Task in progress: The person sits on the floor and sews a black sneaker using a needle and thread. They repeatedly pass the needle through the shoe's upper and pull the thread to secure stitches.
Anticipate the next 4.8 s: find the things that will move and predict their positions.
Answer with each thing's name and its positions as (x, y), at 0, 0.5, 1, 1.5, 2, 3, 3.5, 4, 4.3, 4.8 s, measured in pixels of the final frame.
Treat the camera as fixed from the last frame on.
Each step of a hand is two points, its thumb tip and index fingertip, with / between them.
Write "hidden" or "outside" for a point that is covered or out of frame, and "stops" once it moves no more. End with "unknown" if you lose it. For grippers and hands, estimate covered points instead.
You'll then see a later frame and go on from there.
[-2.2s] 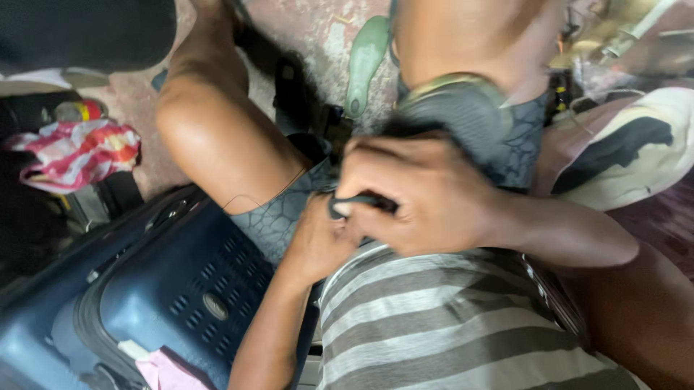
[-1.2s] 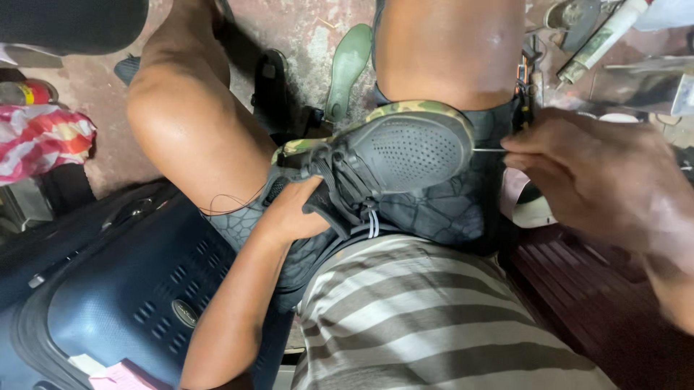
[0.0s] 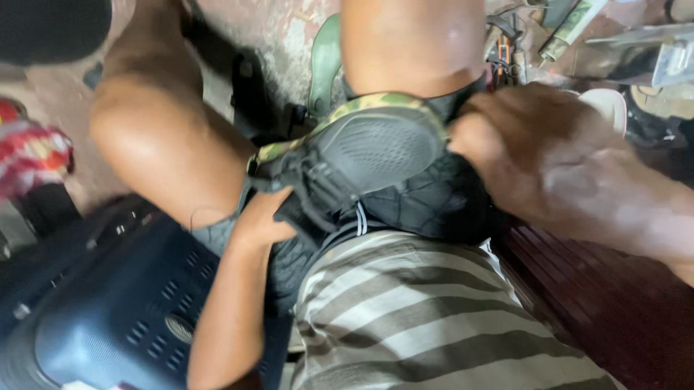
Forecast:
black sneaker with camouflage sole: (342, 163) (331, 171) (336, 151) (332, 167) (336, 166) (324, 170) (313, 172) (316, 171) (365, 135) (325, 147)
left hand: (316, 211)/(325, 183) (311, 207)/(317, 177) (311, 184)/(317, 154) (310, 203)/(315, 172) (311, 199)/(315, 168) (308, 200)/(310, 166) (298, 208)/(297, 175) (259, 231)/(265, 210) (344, 183)/(317, 147) (459, 132)/(464, 115)
right hand: (471, 138)/(476, 141) (470, 155)/(464, 147) (454, 130)/(460, 127) (469, 154)/(465, 136) (445, 155)/(469, 143) (447, 157)/(468, 136) (439, 146)/(487, 133) (482, 141)/(522, 112) (472, 160)/(517, 127) (469, 193)/(480, 141)

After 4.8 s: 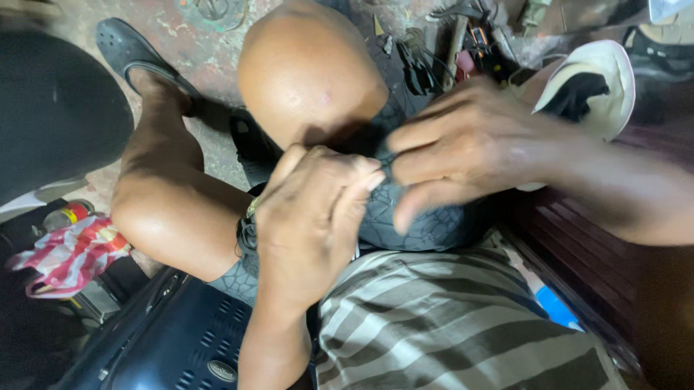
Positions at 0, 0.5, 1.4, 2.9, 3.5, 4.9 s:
black sneaker with camouflage sole: (252, 230) (341, 197) (273, 225) (334, 205) (355, 174) (320, 202)
brass-handled sewing awl: hidden (429, 164) (464, 121) (450, 149) (466, 108) (425, 138)
thin black thread: hidden (365, 185) (409, 212) hidden (274, 272) (277, 264)
left hand: (372, 179)/(367, 167) (311, 182)/(302, 138) (423, 214)/(392, 115) (201, 293)/(185, 282) (227, 291)/(226, 291) (215, 280)/(194, 264)
right hand: (410, 224)/(410, 171) (384, 188)/(388, 182) (416, 147)/(420, 138) (414, 179)/(397, 129) (433, 135)/(430, 93) (391, 168)/(382, 117)

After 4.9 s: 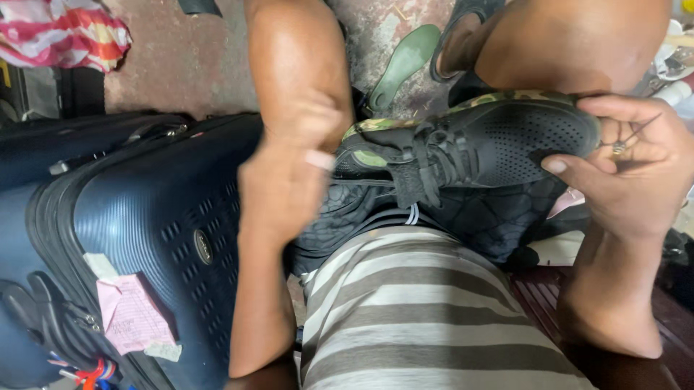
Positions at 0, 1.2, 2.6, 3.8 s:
black sneaker with camouflage sole: (466, 146) (489, 150) (468, 152) (457, 159)
brass-handled sewing awl: (619, 149) (608, 151) (587, 168) hidden
thin black thread: (358, 180) hidden (306, 195) (324, 181)
left hand: (318, 149)/(309, 118) (295, 151)/(312, 168) (285, 186)/(284, 198) (309, 174)/(299, 182)
right hand: (549, 159)/(589, 110) (545, 202)/(595, 103) (558, 143)/(561, 158) (629, 115)/(604, 144)

